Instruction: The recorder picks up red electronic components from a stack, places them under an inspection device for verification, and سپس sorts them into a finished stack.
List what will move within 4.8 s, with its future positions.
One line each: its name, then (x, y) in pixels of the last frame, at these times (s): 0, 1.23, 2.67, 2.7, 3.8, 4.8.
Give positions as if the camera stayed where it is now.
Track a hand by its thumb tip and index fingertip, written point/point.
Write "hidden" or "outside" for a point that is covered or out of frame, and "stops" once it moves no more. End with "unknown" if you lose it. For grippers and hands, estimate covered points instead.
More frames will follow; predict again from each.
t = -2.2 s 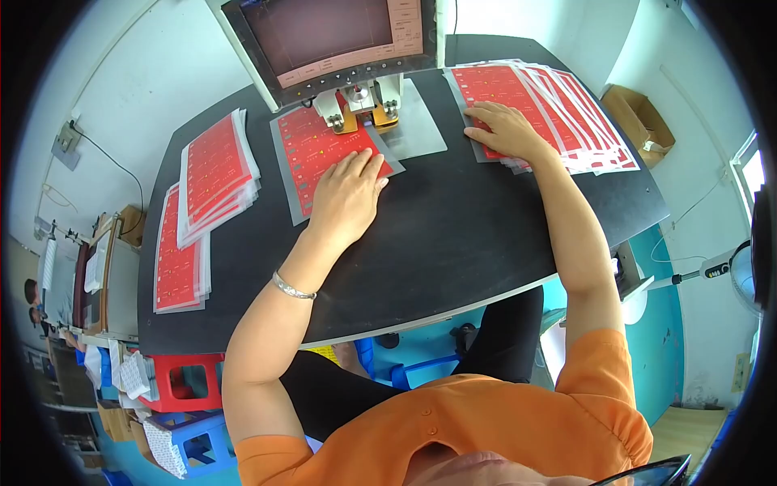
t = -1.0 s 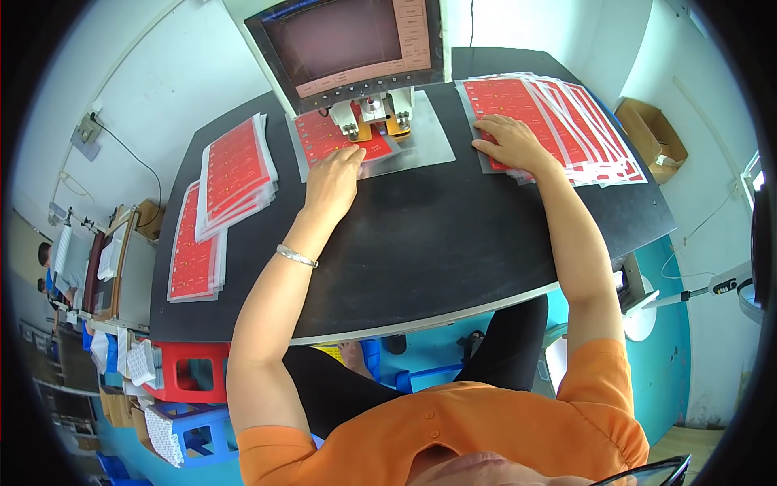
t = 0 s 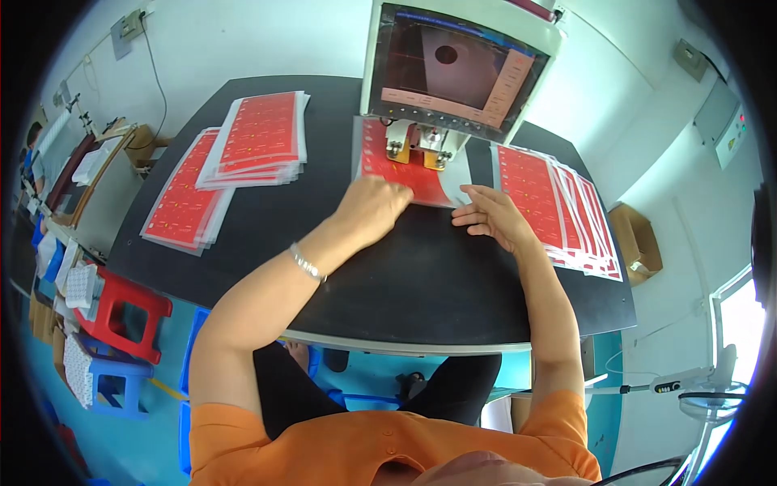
red printed film sheet: (401, 168) (461, 214) (457, 185) (459, 185) (475, 175) (521, 184)
red printed film sheet: (261, 130) (266, 125) (271, 121) (273, 121) (336, 169) (384, 203)
left hand: (396, 201)/(400, 197) (284, 154)/(276, 136) (283, 138)/(275, 139) (284, 137)/(276, 137) (376, 201)/(379, 188) (413, 254)/(427, 231)
right hand: (471, 186)/(462, 189) (485, 204)/(481, 194) (479, 190)/(477, 183) (480, 189)/(477, 182) (484, 179)/(488, 173) (469, 192)/(478, 171)

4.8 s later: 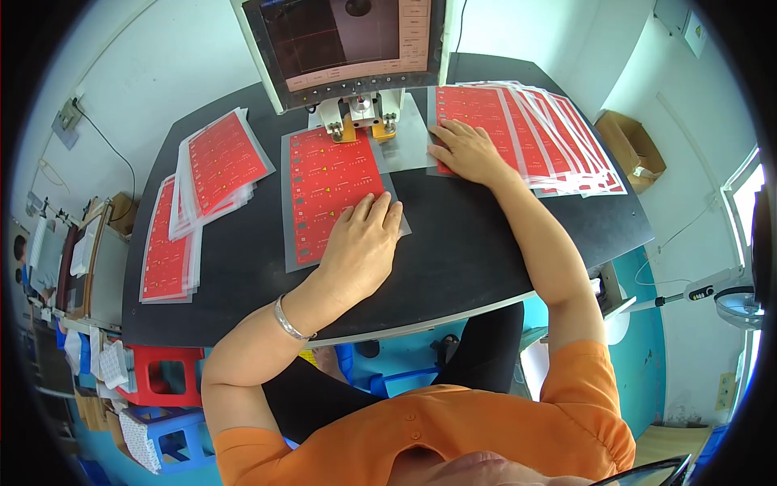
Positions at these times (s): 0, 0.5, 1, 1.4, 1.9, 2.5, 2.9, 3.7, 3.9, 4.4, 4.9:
red printed film sheet: (474, 124) (494, 126) stops
red printed film sheet: (338, 192) (329, 163) (327, 157) (332, 149) (324, 137) (322, 133) (338, 140) (424, 174) (425, 173) (417, 156) (409, 147)
red printed film sheet: (226, 160) (226, 160) (226, 160) (226, 160) (226, 160) (226, 160) (226, 160) (225, 157) (226, 154) (221, 154) (251, 163)
left hand: (386, 232)/(394, 203) (376, 191)/(375, 169) (377, 185)/(373, 159) (335, 192)/(350, 181) (324, 171)/(343, 148) (325, 163)/(334, 141) (334, 177)/(351, 163) (256, 187)/(254, 161) (252, 180)/(246, 158) (238, 164)/(238, 157) (290, 179)/(291, 169)
right hand: (432, 148)/(437, 123) (461, 148)/(464, 128) (460, 147)/(463, 128) unknown

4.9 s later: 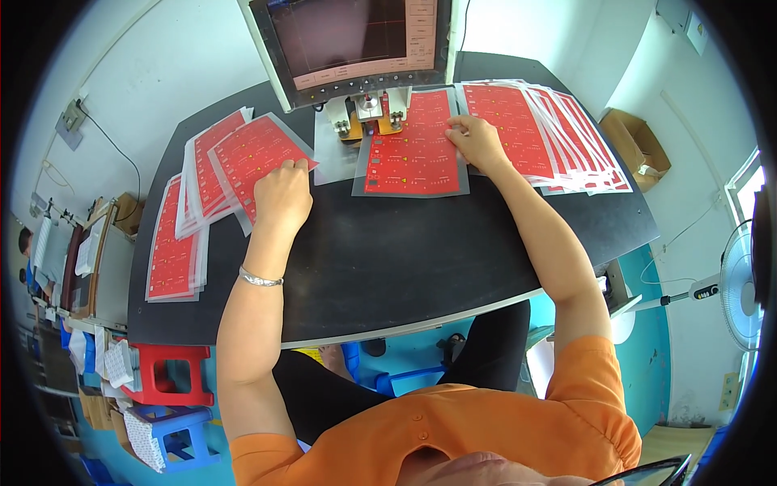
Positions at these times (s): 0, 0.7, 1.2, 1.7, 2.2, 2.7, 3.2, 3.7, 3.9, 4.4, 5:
red printed film sheet: (415, 146) (413, 143) (422, 125) (425, 125) (471, 127) (473, 121) (495, 124) stops
red printed film sheet: (259, 162) (260, 163) (281, 166) (290, 168) (342, 191) (347, 189) (343, 169) (340, 158) (338, 155) (342, 143) (329, 136)
left hand: (297, 178)/(298, 168) (303, 178)/(305, 160) (330, 187)/(328, 168) (339, 191)/(336, 167) (385, 226)/(391, 199) (390, 227)/(393, 199) (377, 203)/(380, 179) (385, 188)/(375, 157) (382, 188)/(375, 159) (343, 180)/(358, 170) (336, 165)/(349, 143)
right hand: (447, 131)/(447, 123) (447, 148)/(443, 142) (447, 132)/(448, 120) (446, 127)/(451, 116) (514, 131)/(514, 120) (441, 144)/(446, 123) (469, 145)/(471, 124) stops

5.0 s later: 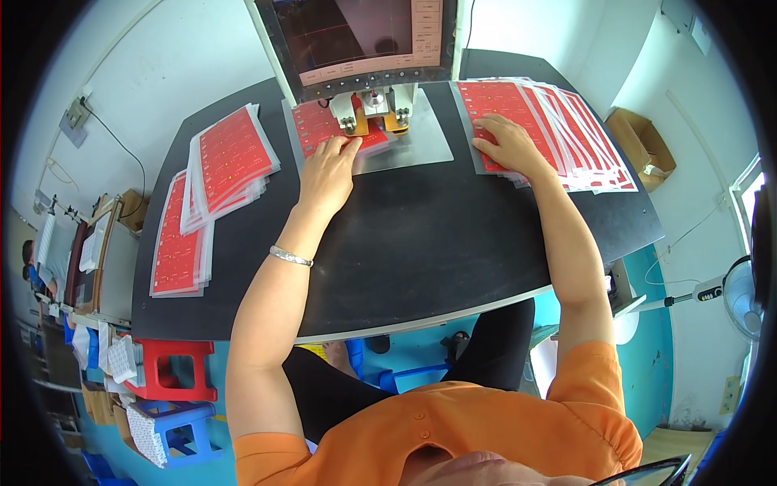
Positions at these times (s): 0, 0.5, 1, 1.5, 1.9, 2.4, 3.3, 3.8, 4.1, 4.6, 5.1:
red printed film sheet: (335, 132) (336, 131) (331, 130) (425, 171) (432, 174) (433, 173) (414, 146) (428, 129) (432, 126) stops
red printed film sheet: (234, 157) (234, 157) (234, 157) (234, 157) (231, 155) (229, 152) (231, 146) (235, 139) (280, 149) (286, 157) (285, 147)
left hand: (341, 162)/(354, 139) (342, 158)/(350, 143) (340, 156)/(348, 142) (421, 226)/(440, 212) (281, 165)/(276, 146) (255, 163)/(257, 158) (250, 154)/(245, 152) (250, 137)/(247, 137) (334, 165)/(329, 166) (341, 172)/(331, 171) (321, 152)/(329, 143)
right hand: (476, 139)/(476, 122) (463, 130)/(458, 119) (445, 134)/(438, 132) (450, 144)/(451, 136) (456, 147)/(459, 133) (459, 145)/(458, 133) (450, 130)/(450, 122) (458, 126)/(457, 120) (460, 124)/(459, 116) (459, 126)/(458, 120) (465, 122)/(463, 114)

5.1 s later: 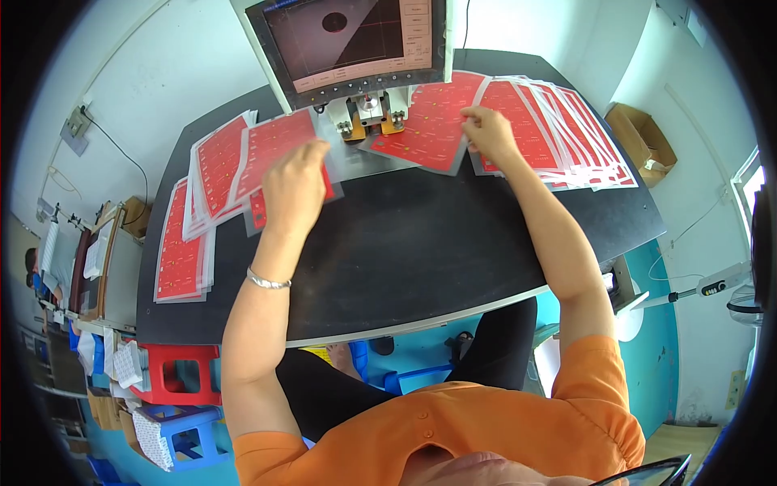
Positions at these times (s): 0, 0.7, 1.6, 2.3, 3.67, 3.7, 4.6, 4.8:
red printed film sheet: (431, 124) (484, 115) stops
red printed film sheet: (279, 153) (337, 175) (344, 177) (343, 154) (331, 135) (331, 135) (399, 171) (437, 172)
red printed film sheet: (259, 211) (334, 202) (326, 204) (316, 196) stops
left hand: (317, 157)/(325, 147) (376, 204)/(385, 180) (375, 210)/(384, 186) (385, 182)/(378, 157) (337, 165)/(350, 144) (338, 165)/(349, 143) (400, 222)/(419, 212) (414, 248)/(423, 202)
right hand: (461, 122)/(459, 114) (423, 184)/(426, 172) (379, 270)/(375, 246) (425, 155)/(426, 133) (441, 151)/(441, 134) (441, 151)/(441, 134) (433, 145)/(430, 143) (458, 144)/(457, 133)

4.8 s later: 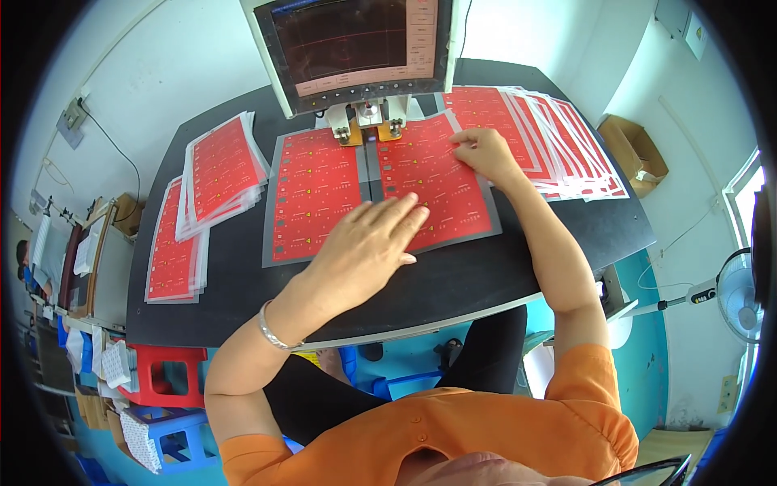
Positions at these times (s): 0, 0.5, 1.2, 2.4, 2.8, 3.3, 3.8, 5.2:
red printed film sheet: (435, 180) (429, 180) (418, 165) (408, 150) (423, 136) (425, 135) (425, 134) (484, 129)
red printed film sheet: (316, 194) (322, 192) (323, 207) (143, 191) (293, 154) (293, 165) (311, 176) (339, 158)
left hand: (410, 254)/(420, 209) (352, 270)/(340, 225) (359, 296)/(342, 245) (120, 258)/(113, 242) (308, 182)/(320, 168) (326, 195)/(327, 170) (349, 210)/(347, 187) (372, 194)/(372, 174)
right hand: (455, 153)/(454, 142) (455, 153)/(452, 144) (451, 145)/(448, 133) (442, 147)/(439, 138) (448, 141)/(450, 124) (448, 136)/(454, 121) (458, 133)/(461, 117) (456, 155)/(456, 135)

